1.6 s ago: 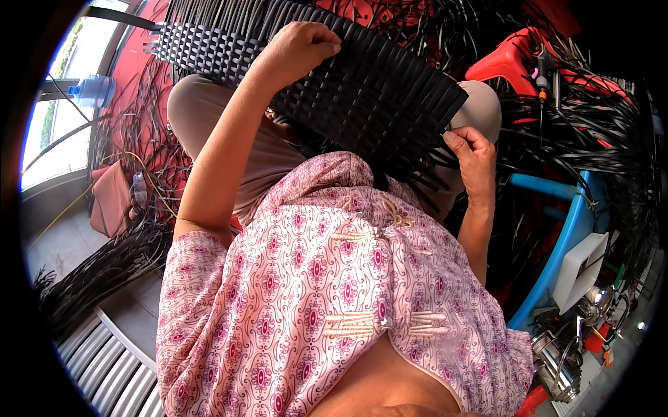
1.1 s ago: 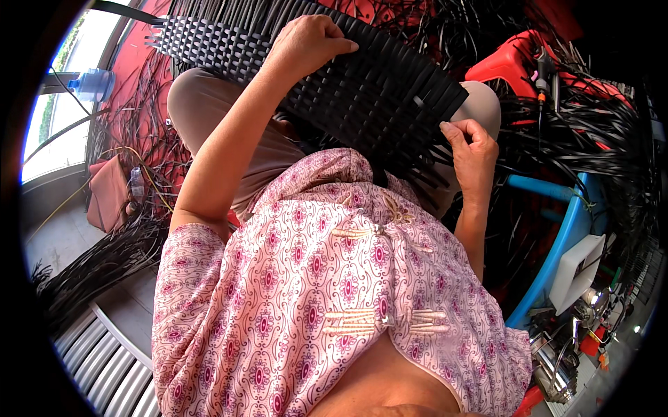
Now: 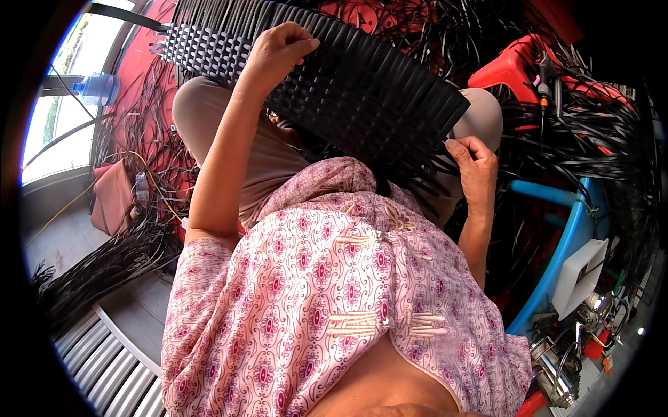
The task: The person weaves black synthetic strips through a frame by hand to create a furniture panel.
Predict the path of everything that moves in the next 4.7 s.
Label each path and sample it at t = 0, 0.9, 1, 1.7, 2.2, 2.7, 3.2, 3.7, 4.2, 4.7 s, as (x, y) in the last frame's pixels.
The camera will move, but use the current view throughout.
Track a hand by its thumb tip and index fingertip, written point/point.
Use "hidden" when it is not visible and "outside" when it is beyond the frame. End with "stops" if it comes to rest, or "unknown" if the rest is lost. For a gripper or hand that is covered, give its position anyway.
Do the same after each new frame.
left hand: (317, 42)/(309, 46) (300, 40)/(309, 29) (295, 34)/(304, 24) (299, 32)/(302, 28) (313, 38)/(312, 36) (324, 37)/(309, 49) (325, 42)/(314, 48) (321, 44)/(315, 42) (317, 41)/(313, 41) (299, 34)/(293, 37)
right hand: (449, 142)/(452, 147) (460, 152)/(463, 160) (460, 152)/(463, 160) (460, 152)/(462, 160) (457, 148)/(458, 155) (456, 147)/(459, 155) (456, 149)/(458, 154) (455, 146)/(458, 151) (452, 138)/(455, 144) (452, 145)/(454, 150)

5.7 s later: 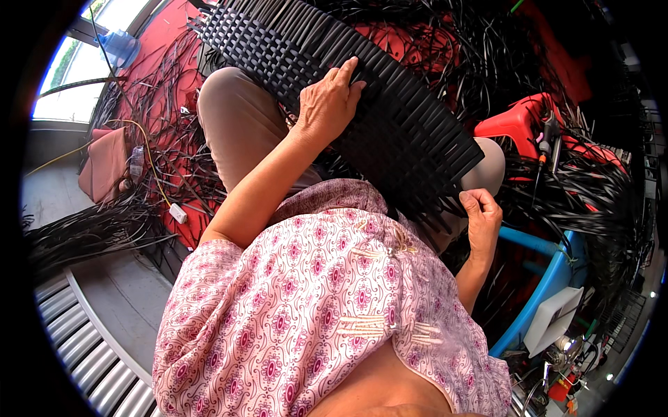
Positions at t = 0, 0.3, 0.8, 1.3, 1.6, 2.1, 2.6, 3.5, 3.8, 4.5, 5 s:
black synthetic weaving strip: (409, 130) (412, 131) (412, 130) (412, 131) (403, 127) (405, 120) (401, 119) (398, 111) (403, 113) (397, 115) (399, 116)
left hand: (360, 84)/(353, 60) (364, 83)/(352, 60) (363, 84)/(349, 62) (363, 85)/(350, 61) (337, 76)/(337, 61) (335, 56)/(343, 50) (338, 59)/(341, 57) (335, 42)/(337, 37) (344, 53)/(347, 44) (328, 45)/(320, 48) (329, 47)/(325, 45)

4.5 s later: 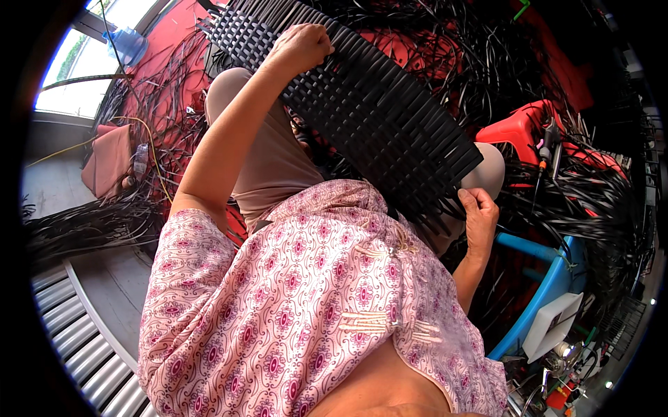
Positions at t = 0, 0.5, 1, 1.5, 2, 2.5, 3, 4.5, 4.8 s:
black synthetic weaving strip: (397, 117) (399, 118) (404, 127) (405, 126) (398, 123) (399, 120) (395, 117) outside (334, 14)
left hand: (331, 47)/(324, 50) (333, 49)/(328, 47) (343, 70)/(336, 54) (344, 69)/(333, 53) (331, 60)/(325, 47) (333, 56)/(328, 43) (323, 55)/(324, 50) outside outside
right hand: (462, 191)/(462, 198) (462, 190)/(463, 197) (466, 196)/(466, 202) (466, 193)/(467, 200) (462, 192)/(463, 199) (461, 191)/(461, 198) (461, 190)/(461, 197) (328, 2)/outside outside

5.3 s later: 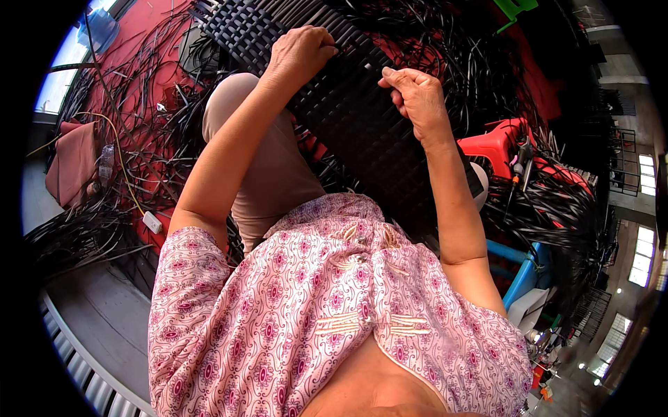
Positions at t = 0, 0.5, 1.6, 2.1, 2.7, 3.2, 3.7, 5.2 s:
black synthetic weaving strip: (365, 65) (357, 56) (330, 44) (324, 42) (336, 54) (340, 53) (337, 50) (321, 37)
left hand: (334, 48)/(328, 44) (334, 47)/(329, 41) (309, 29)/(306, 31) (308, 29)/(306, 25) (322, 44)/(317, 34) (321, 41)/(317, 32) (315, 38)/(312, 28) (313, 24)/(308, 22)
right hand: (385, 69)/(382, 84) (378, 65)/(378, 76) (351, 56)/(353, 53) (350, 58)/(346, 57) (349, 63)/(349, 61) (352, 66)/(353, 65) (357, 70)/(356, 68) (331, 52)/(324, 38)

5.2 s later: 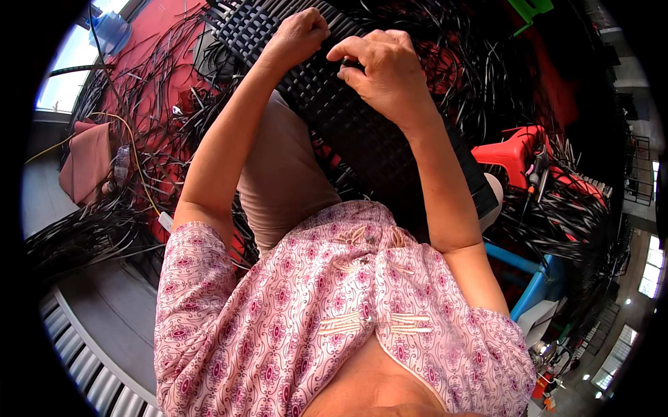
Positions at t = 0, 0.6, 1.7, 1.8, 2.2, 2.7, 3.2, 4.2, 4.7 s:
black synthetic weaving strip: (336, 47) hidden (321, 19) (321, 19) (322, 21) (320, 24) (318, 23) outside (297, 3)
left hand: (328, 31)/(322, 29) outside (309, 27)/(306, 21) (308, 26)/(306, 21) (307, 23)/(307, 20) (305, 21)/(308, 20) (310, 22)/(308, 18) outside (286, 11)/(282, 4)
right hand: (346, 66)/(339, 52) outside (332, 18)/(343, 23) (333, 18)/(343, 23) (334, 20)/(343, 23) (330, 22)/(343, 25) (324, 25)/(342, 24) outside outside

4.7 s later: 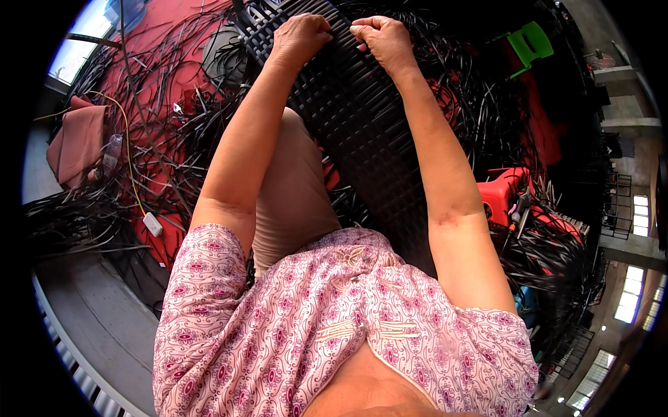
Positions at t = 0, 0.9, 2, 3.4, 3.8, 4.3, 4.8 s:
black synthetic weaving strip: (342, 31) (341, 36) outside (327, 8) (321, 13) (321, 11) outside
left hand: (328, 36)/(325, 27) (325, 28)/(325, 26) outside (314, 16)/(313, 10) (311, 13)/(311, 10) (313, 15)/(313, 9) outside
right hand: (350, 27)/(353, 25) (352, 39)/(356, 39) (324, 3)/outside (333, 4)/(333, 4) (329, 12)/(334, 11) (325, 10)/(331, 9) (327, 1)/outside

